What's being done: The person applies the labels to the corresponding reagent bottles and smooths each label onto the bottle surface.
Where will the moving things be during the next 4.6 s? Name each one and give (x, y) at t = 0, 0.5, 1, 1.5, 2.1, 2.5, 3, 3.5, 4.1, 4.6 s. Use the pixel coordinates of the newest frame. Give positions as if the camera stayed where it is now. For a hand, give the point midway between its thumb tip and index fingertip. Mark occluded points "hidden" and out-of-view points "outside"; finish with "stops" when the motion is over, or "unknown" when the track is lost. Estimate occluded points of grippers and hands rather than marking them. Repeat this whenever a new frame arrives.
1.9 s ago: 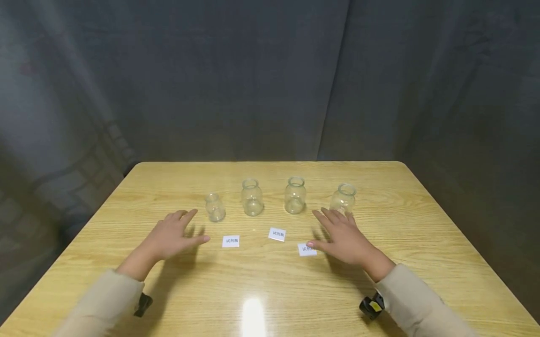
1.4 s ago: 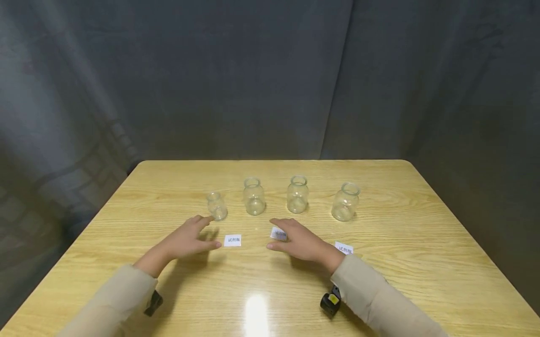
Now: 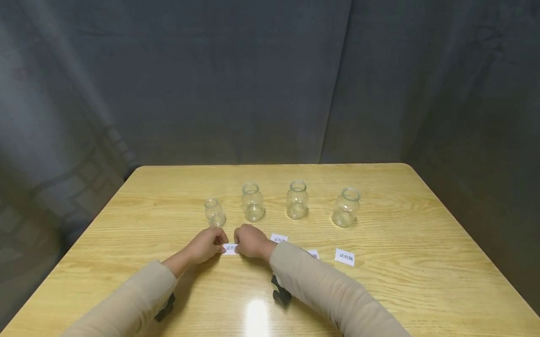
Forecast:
white printed label: (230, 249) (231, 248) (233, 247) (240, 236) (251, 228) (254, 227) stops
left hand: (227, 249) (227, 250) (229, 248) (235, 237) (246, 227) (247, 227) stops
right hand: (239, 251) (238, 250) (239, 247) (247, 237) (253, 227) (257, 226) (258, 226) (259, 228) (259, 227) (266, 220)

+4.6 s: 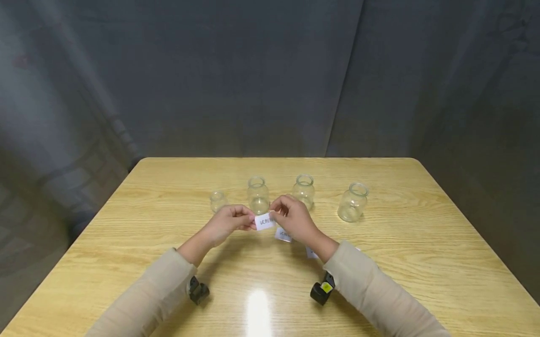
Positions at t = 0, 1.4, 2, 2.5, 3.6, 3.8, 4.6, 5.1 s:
white printed label: (264, 221) (263, 227) (262, 224) (261, 224) (258, 228) (257, 228) (254, 234) (258, 231)
blank label backing paper: hidden hidden hidden hidden (254, 230) (253, 231) (248, 237) (246, 240)
left hand: (256, 220) (261, 225) (262, 224) (261, 227) (255, 228) (253, 227) (248, 233) (242, 237)
right hand: (272, 215) (266, 223) (261, 225) (261, 229) (262, 229) (262, 228) (258, 234) (263, 228)

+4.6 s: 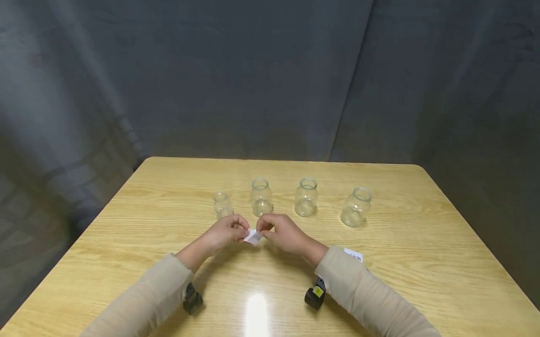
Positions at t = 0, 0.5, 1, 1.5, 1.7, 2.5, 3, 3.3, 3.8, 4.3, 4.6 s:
white printed label: (256, 235) (261, 233) (259, 231) (254, 232) (252, 231) (241, 224) (238, 223) (234, 222) (227, 220) (225, 219) (224, 217)
blank label backing paper: (251, 238) (248, 241) (247, 249) (248, 257) stops
left hand: (250, 234) (245, 238) (244, 243) (246, 234) (246, 233) (236, 228) (232, 227) (229, 225) (221, 223) stops
right hand: (261, 235) (266, 229) (262, 226) (255, 227) (252, 227) (251, 223) (247, 223) (243, 223) (236, 220) (232, 217) (232, 216)

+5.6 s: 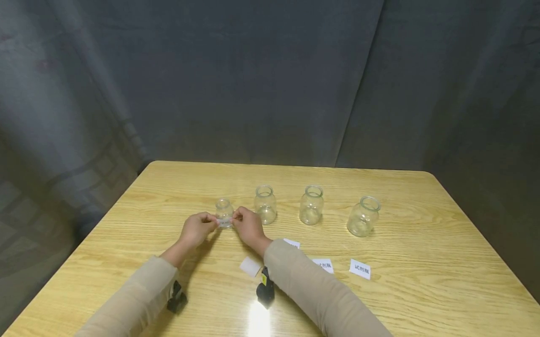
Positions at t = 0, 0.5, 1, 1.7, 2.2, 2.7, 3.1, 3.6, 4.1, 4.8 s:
left hand: (219, 225) (218, 221) (219, 219) (218, 222) (217, 222) (214, 221) (211, 223) (227, 227) (247, 231) (272, 237)
right hand: (232, 222) (233, 218) (231, 217) (230, 220) (230, 221) (233, 226) (240, 228) (257, 228) (273, 232) (294, 240)

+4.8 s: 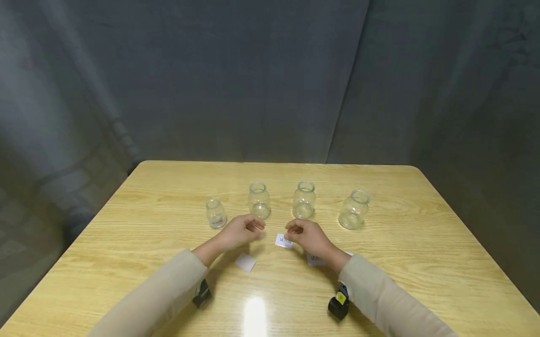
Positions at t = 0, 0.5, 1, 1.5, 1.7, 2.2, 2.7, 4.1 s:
white printed label: (284, 241) (285, 240) (285, 239) (284, 240) (284, 240) (284, 239) (285, 237) (290, 224)
left hand: (266, 232) (278, 237) (283, 241) (284, 243) (284, 242) (283, 241) (283, 236) (283, 223)
right hand: (288, 235) (293, 238) (291, 243) (291, 244) (292, 244) (292, 243) (293, 238) (293, 222)

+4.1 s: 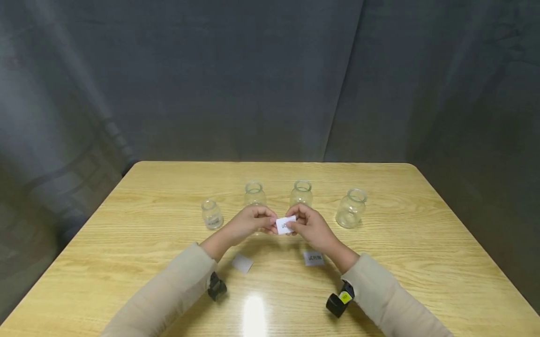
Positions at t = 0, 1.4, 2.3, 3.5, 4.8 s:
white printed label: (286, 225) (284, 225) (278, 222) (278, 226) (280, 235)
right hand: (289, 222) (291, 222) (290, 223) (282, 232) (287, 238)

